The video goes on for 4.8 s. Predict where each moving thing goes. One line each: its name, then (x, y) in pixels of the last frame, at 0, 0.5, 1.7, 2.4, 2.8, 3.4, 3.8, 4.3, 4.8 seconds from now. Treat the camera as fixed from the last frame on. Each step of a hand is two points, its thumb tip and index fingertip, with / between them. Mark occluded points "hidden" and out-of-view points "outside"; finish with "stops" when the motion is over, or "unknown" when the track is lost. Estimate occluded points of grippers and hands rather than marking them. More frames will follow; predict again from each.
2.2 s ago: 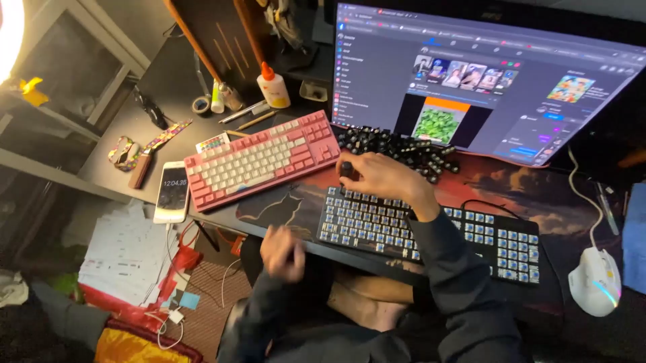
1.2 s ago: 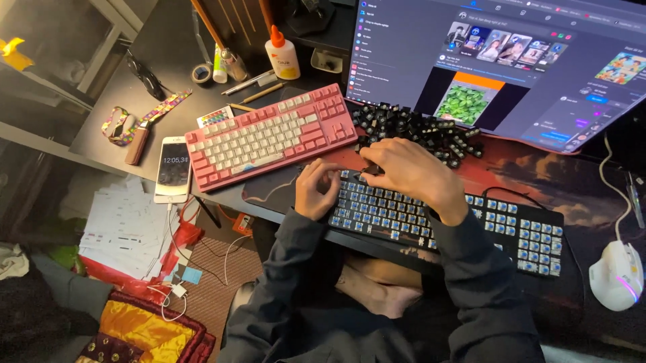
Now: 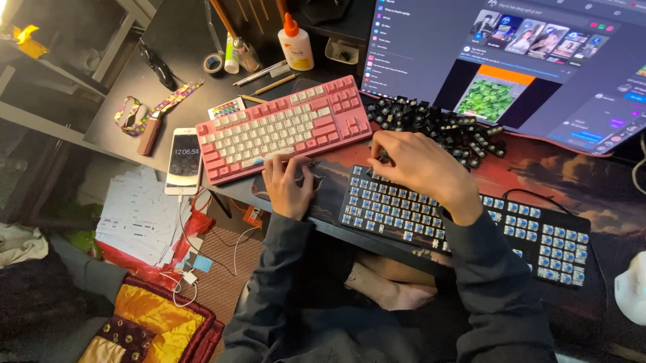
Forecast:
black-handled screwdriver: (382, 158) (368, 162) (412, 212) (417, 258) (417, 244) (425, 188) (417, 185) (452, 161) (437, 168)
left hand: (306, 167)/(307, 163) (315, 162)/(311, 162) (317, 162)/(319, 159) (392, 246)/(389, 227) (386, 233)/(385, 221) (345, 180)/(352, 165) (347, 181)/(354, 167) stops
right hand: (370, 159)/(382, 163) (357, 157)/(367, 147) (403, 208)/(400, 195) (391, 251)/(394, 246) (399, 239)/(403, 236) (411, 184)/(415, 184) (410, 184)/(409, 180) (446, 155)/(435, 142) (436, 159)/(432, 155)

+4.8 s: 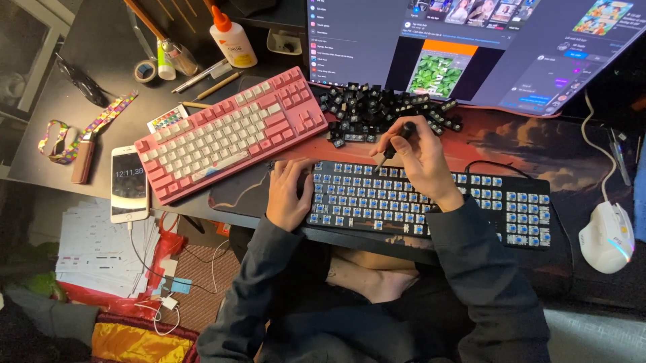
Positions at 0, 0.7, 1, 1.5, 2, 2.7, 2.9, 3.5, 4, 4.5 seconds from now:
black-handled screwdriver: (394, 146) (390, 152) (384, 157) (377, 163) (381, 161) (387, 160) (387, 159) stops
left hand: (309, 174)/(318, 161) (311, 175)/(318, 162) (308, 174)/(317, 163) (270, 173)/(276, 164) (274, 166)/(269, 164) (272, 162)/(272, 164) (273, 162)/(273, 163) (280, 164)/(280, 163) (282, 165)/(283, 161) (276, 164)/(284, 160)
right hand: (391, 137)/(387, 134) (372, 157)/(378, 133) (394, 154)/(373, 130) (379, 162)/(364, 143) (385, 151)/(380, 131) (381, 165)/(368, 140) (376, 156)/(377, 134) (388, 157)/(376, 129) (387, 153)/(383, 123) (379, 154)/(384, 128)

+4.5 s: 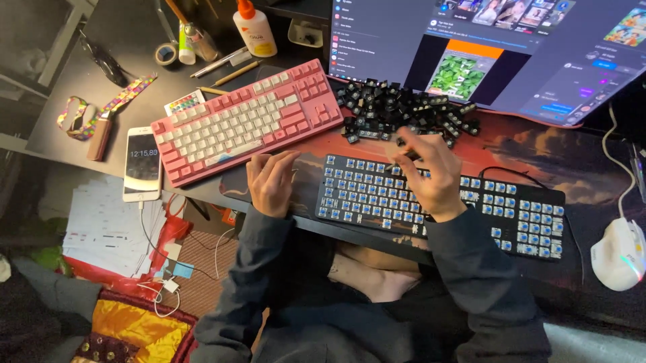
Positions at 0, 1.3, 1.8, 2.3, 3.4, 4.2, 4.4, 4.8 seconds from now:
black-handled screwdriver: (403, 153) (402, 159) (408, 162) (389, 234) (449, 178) (446, 178) (461, 166) (462, 153)
left hand: (291, 155)/(299, 152) (309, 159)/(315, 160) (328, 170)/(322, 166) (366, 215)/(363, 202) (328, 171)/(330, 159) stops
right hand: (396, 152)/(403, 126) (380, 164)/(388, 128) (395, 162)/(393, 139) (379, 223)/(375, 218) (437, 176)/(442, 174) (442, 180)/(445, 173) (451, 166)/(451, 158) (451, 166)/(451, 149)

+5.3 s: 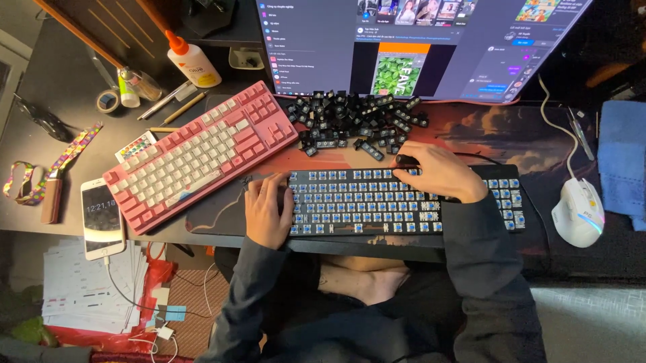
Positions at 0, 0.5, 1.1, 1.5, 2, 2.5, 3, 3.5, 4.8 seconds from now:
black-handled screwdriver: (406, 161) (405, 160) (436, 137) (419, 161) (413, 161) (409, 159) (413, 154) stops
right hand: (396, 171)/(397, 166) (393, 169)/(393, 152) (421, 126)/(428, 149) (443, 127)/(440, 161) (431, 129)/(428, 162) (413, 146)/(408, 152) (419, 149)/(420, 142) (447, 135)/(412, 141) (411, 155)/(415, 146)

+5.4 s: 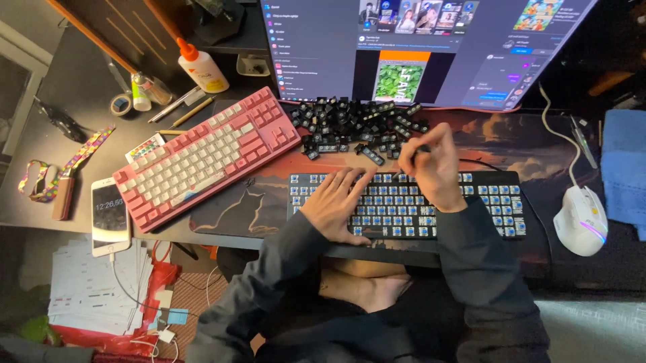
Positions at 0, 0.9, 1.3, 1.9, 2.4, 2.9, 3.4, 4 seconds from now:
black keyboard cable: (497, 168) (497, 168) (497, 168) (497, 168) (497, 168) (497, 168) (497, 168) (519, 192)
left hand: (369, 243)/(373, 168) (368, 242)/(368, 168) (371, 240)/(371, 174) (372, 239)/(360, 168) (371, 240)/(357, 169) (378, 247)/(361, 165) (409, 166)/(419, 135) (404, 172)/(424, 149)
right hand: (426, 155)/(421, 147) (435, 152)/(418, 146) (435, 162)/(419, 151) (420, 162)/(423, 155) (421, 160)/(431, 153) (403, 156)/(420, 156) (464, 176)/(478, 151) (556, 261)/(564, 256)

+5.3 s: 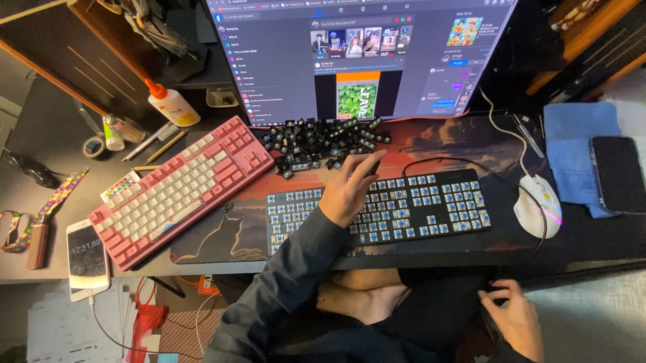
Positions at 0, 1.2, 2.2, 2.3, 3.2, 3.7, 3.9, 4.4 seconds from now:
black-handled screwdriver: hidden (367, 167) (364, 170) (365, 170) (354, 159) (356, 166) (356, 169) (359, 177)
black keyboard cable: (492, 172) (495, 211) (495, 211) (495, 211) (495, 211) hidden hidden hidden
left hand: (371, 178)/(381, 152) (371, 179)/(356, 137) (369, 173)/(366, 165) (370, 174)/(368, 163) (358, 209)/(348, 180) (352, 212)/(344, 189) (299, 214)/(295, 202) (214, 214)/(212, 211)
right hand: (482, 296)/(498, 289) (491, 260)/(488, 247) (368, 167)/(359, 160) (371, 161)/(360, 160) (350, 164)/(353, 144) (361, 166)/(348, 135) (352, 168)/(351, 140) (353, 185)/(338, 140)

